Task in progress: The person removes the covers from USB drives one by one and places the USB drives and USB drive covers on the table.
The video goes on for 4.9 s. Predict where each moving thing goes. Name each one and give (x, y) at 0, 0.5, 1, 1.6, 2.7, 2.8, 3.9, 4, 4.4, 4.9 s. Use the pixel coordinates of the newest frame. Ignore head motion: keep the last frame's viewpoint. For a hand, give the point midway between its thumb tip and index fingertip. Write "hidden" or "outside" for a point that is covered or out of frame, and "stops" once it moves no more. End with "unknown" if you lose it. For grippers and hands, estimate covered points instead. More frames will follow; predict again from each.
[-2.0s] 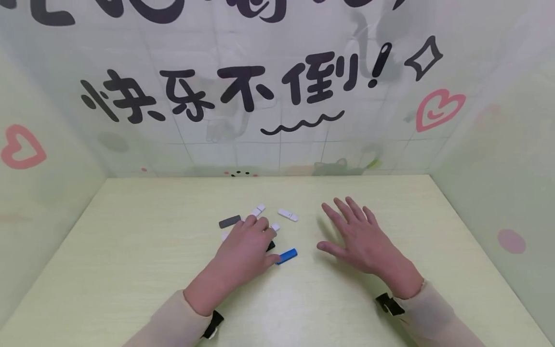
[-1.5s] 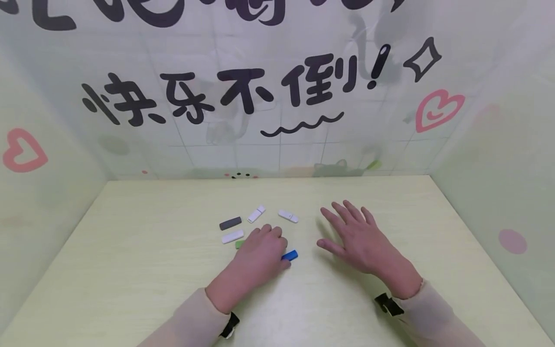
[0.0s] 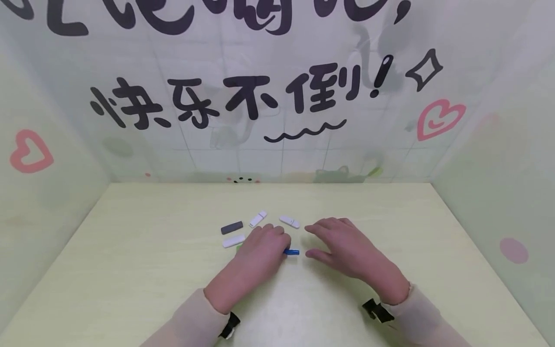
blue USB drive: (288, 252) (289, 243) (291, 239) (292, 238) stops
blue USB cap: (296, 253) (299, 243) (301, 239) (301, 239) (297, 237) (297, 237) (299, 238) (300, 237) (300, 237) (307, 235)
left hand: (277, 253) (280, 243) (283, 240) stops

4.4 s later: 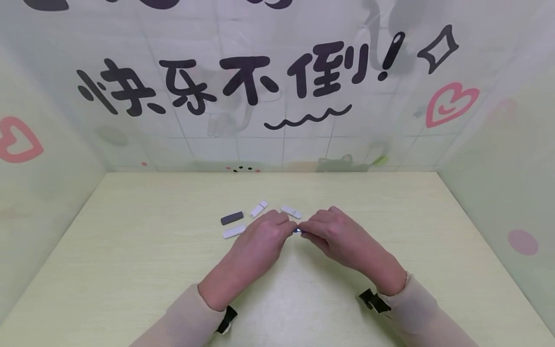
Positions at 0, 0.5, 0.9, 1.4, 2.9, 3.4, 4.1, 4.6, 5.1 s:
blue USB drive: (294, 230) (292, 228) (291, 225) (293, 218) (326, 201) (326, 200) (326, 200) (320, 201) (320, 201)
blue USB cap: (302, 230) (309, 228) (312, 226) (319, 226) (333, 237) (334, 236) (337, 233) (341, 218) (341, 203)
left hand: (284, 231) (283, 231) (280, 227) (283, 219) (311, 201) (310, 199) (309, 200) (307, 192) (295, 197)
right hand: (294, 235) (298, 232) (300, 231) (309, 231) (323, 239) (324, 238) (327, 236) (331, 220) (329, 207)

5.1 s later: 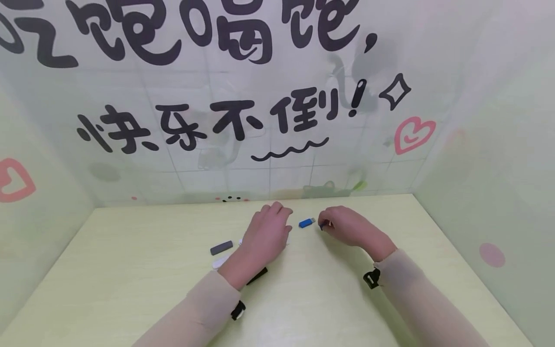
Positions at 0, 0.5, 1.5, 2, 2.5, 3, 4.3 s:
black USB drive: (256, 277) (256, 277) (256, 277) (256, 277) (256, 272) (257, 271) (261, 261)
black USB cap: (265, 271) (265, 271) (265, 271) (265, 271) (263, 269) (263, 268) (269, 259)
left hand: (282, 220) (251, 238) (234, 248) (243, 258) (246, 271) (248, 275) (252, 264)
right hand: (314, 228) (309, 227) (307, 226) (308, 226) (302, 243) (298, 257) (284, 257)

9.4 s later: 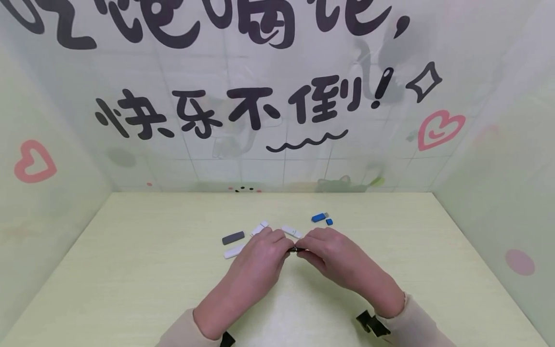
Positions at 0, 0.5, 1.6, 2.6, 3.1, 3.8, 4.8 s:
black USB drive: (291, 250) (291, 250) (289, 248) (293, 249) (308, 236) hidden (334, 230)
black USB cap: (300, 250) (301, 249) (305, 247) (325, 244) (337, 248) (350, 248) (353, 248)
left hand: (283, 252) (283, 252) (280, 250) (286, 249) (299, 237) unknown
right hand: (289, 253) (289, 252) (295, 251) (315, 248) (328, 252) (339, 252) (343, 253)

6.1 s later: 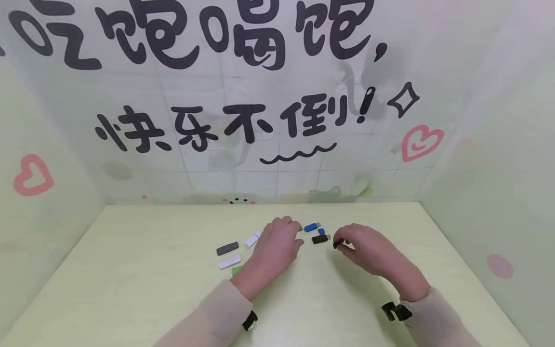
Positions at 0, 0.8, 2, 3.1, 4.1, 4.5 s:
green USB drive: (237, 271) (237, 271) (237, 271) (248, 263) (254, 255) (265, 247)
left hand: (293, 237) (254, 259) (244, 257) (238, 263) (239, 259) (250, 250)
right hand: (328, 248) (324, 242) (322, 238) (302, 252) (298, 253) (293, 249)

